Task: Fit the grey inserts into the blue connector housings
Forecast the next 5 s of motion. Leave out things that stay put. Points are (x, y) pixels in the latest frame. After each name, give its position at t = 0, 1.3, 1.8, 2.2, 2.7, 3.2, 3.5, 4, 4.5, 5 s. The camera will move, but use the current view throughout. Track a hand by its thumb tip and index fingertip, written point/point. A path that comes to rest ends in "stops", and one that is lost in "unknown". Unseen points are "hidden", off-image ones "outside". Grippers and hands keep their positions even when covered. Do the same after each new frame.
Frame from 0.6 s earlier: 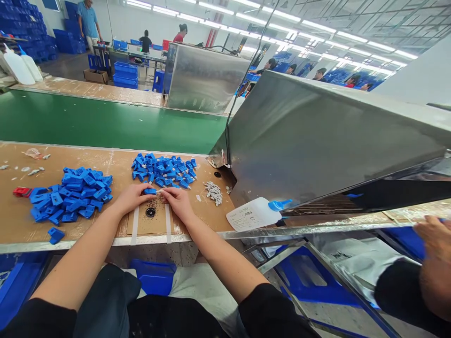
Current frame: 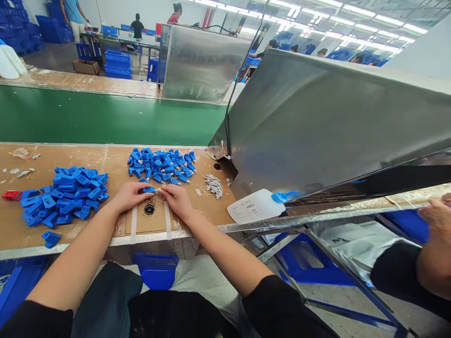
blue connector housing: (148, 190) (147, 178) (145, 177) (144, 177) (142, 176) (144, 177) (145, 177) (146, 184) stops
small grey insert: (158, 191) hidden hidden hidden (132, 155) (155, 173) (154, 175) (154, 182) stops
left hand: (153, 195)/(152, 190) (152, 181)/(150, 174) unknown
right hand: (160, 190)/(158, 193) (170, 194)/(166, 187) (42, 166)/(40, 165) (46, 167)/(45, 169) (131, 155)/(134, 158) (157, 172)/(155, 173) (155, 175)/(153, 177) (157, 183)/(154, 183) (156, 183)/(152, 183) (156, 187)/(153, 187)

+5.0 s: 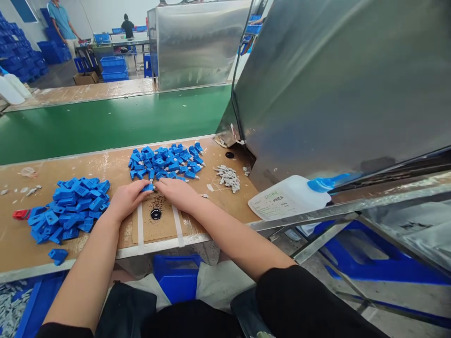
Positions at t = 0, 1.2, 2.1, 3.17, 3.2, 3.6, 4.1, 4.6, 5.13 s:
blue connector housing: (148, 188) (139, 165) hidden hidden hidden hidden hidden hidden hidden
blue connector housing: hidden hidden hidden (147, 193) (148, 193) (147, 193) (149, 193) (141, 180) hidden
small grey insert: hidden hidden hidden (152, 193) (153, 193) (150, 192) (154, 193) (153, 181) hidden
left hand: (151, 192)/(150, 185) (147, 168)/(141, 159) (111, 215)/(109, 211) (151, 193)/(147, 196) (151, 193)/(147, 196) (146, 190)/(144, 194) (145, 193)/(145, 194) (151, 181)/(137, 182) (118, 189)/(115, 187)
right hand: (160, 189)/(157, 190) (203, 198)/(206, 194) (158, 213)/(154, 215) (155, 192)/(157, 191) (155, 193)/(157, 191) (152, 195)/(149, 193) (155, 195)/(156, 201) (191, 182)/(190, 182) (227, 185)/(221, 186)

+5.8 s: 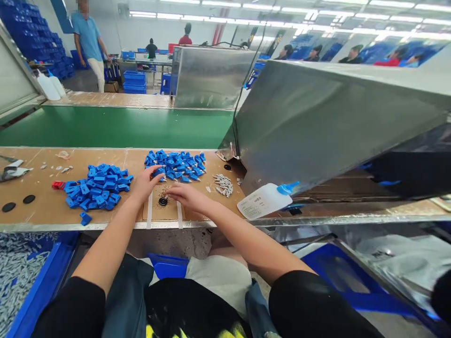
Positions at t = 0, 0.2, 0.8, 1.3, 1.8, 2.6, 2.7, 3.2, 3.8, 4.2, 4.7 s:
blue connector housing: (158, 172) (157, 179) (154, 183) (158, 183) (161, 184) (170, 149) hidden hidden hidden hidden hidden
blue connector housing: hidden hidden hidden hidden hidden hidden hidden hidden (138, 174) (155, 184) (160, 189)
small grey insert: hidden hidden hidden hidden hidden hidden hidden (182, 183) (166, 197) (174, 184) (166, 190)
left hand: (162, 175)/(161, 168) (163, 181)/(162, 176) (155, 173)/(155, 182) (157, 175)/(157, 185) (159, 175)/(158, 184) (172, 154)/(165, 158) (174, 156)/(168, 156) (130, 171)/(121, 170) (139, 177)/(135, 175) (156, 176)/(158, 187) (162, 180)/(154, 191)
right hand: (169, 196)/(163, 195) (170, 201)/(163, 201) (169, 198)/(165, 199) (168, 184)/(165, 182) (165, 185)/(169, 193) (219, 185)/(214, 184) (225, 188)/(218, 188) (182, 186)/(180, 186) (166, 199)/(164, 201) (177, 184)/(175, 185) (170, 191)/(168, 190)

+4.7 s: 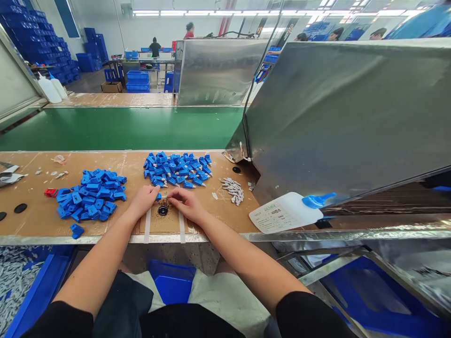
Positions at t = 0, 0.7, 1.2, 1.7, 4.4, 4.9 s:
blue connector housing: (159, 196) (162, 194) (159, 168) hidden hidden hidden
left hand: (160, 186)/(152, 198) (167, 186)/(157, 195) (162, 163)/(155, 171) (150, 150)/(150, 143) unknown
right hand: (170, 199)/(168, 199) (168, 197)/(166, 200) (194, 194)/(194, 196) (226, 197)/(224, 195) unknown

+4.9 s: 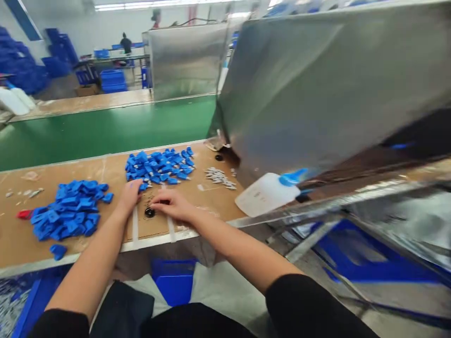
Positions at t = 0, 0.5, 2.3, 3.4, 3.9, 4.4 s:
small grey insert: hidden hidden hidden hidden (171, 177) (160, 192)
left hand: (145, 180)/(144, 184) (143, 181)/(139, 194) unknown
right hand: (149, 205)/(149, 206) (150, 204)/(151, 205) (209, 170)/(207, 176) unknown

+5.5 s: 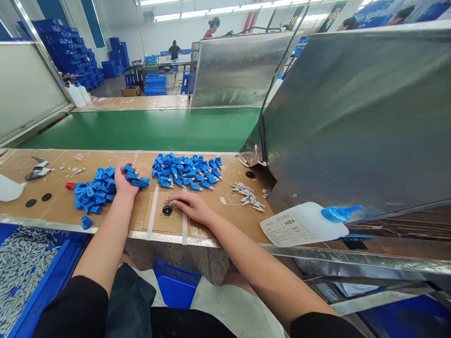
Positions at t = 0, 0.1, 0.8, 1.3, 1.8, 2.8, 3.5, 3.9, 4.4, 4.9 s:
handful of blue connector housings: (134, 177) (132, 175) (143, 173) (141, 172) (158, 182) (152, 167) (139, 164) (148, 169) (142, 165) (152, 169)
blue connector housing: hidden hidden hidden (157, 174) (166, 171) (163, 162) (151, 175) (150, 187) (148, 185) (163, 181)
small grey insert: (171, 203) (168, 202) (156, 169) (160, 167) (167, 163) (170, 161) (161, 176) (157, 187) (156, 184) (169, 184)
left hand: (122, 161)/(129, 164) (118, 163)/(126, 163) (136, 162)/(138, 163) (137, 160)/(139, 164) (165, 166)/(170, 173) (162, 162)/(162, 158) (139, 149)/(142, 148) (151, 156)/(152, 158) (144, 156)/(142, 153) (155, 159)/(155, 165)
right hand: (174, 202)/(169, 202) (174, 201)/(169, 200) (160, 168)/(157, 168) (163, 168)/(161, 169) (171, 162)/(168, 163) (171, 162)/(168, 165) (160, 178)/(162, 181) (162, 190)/(160, 192) (165, 187)/(162, 187) (220, 172)/(225, 178)

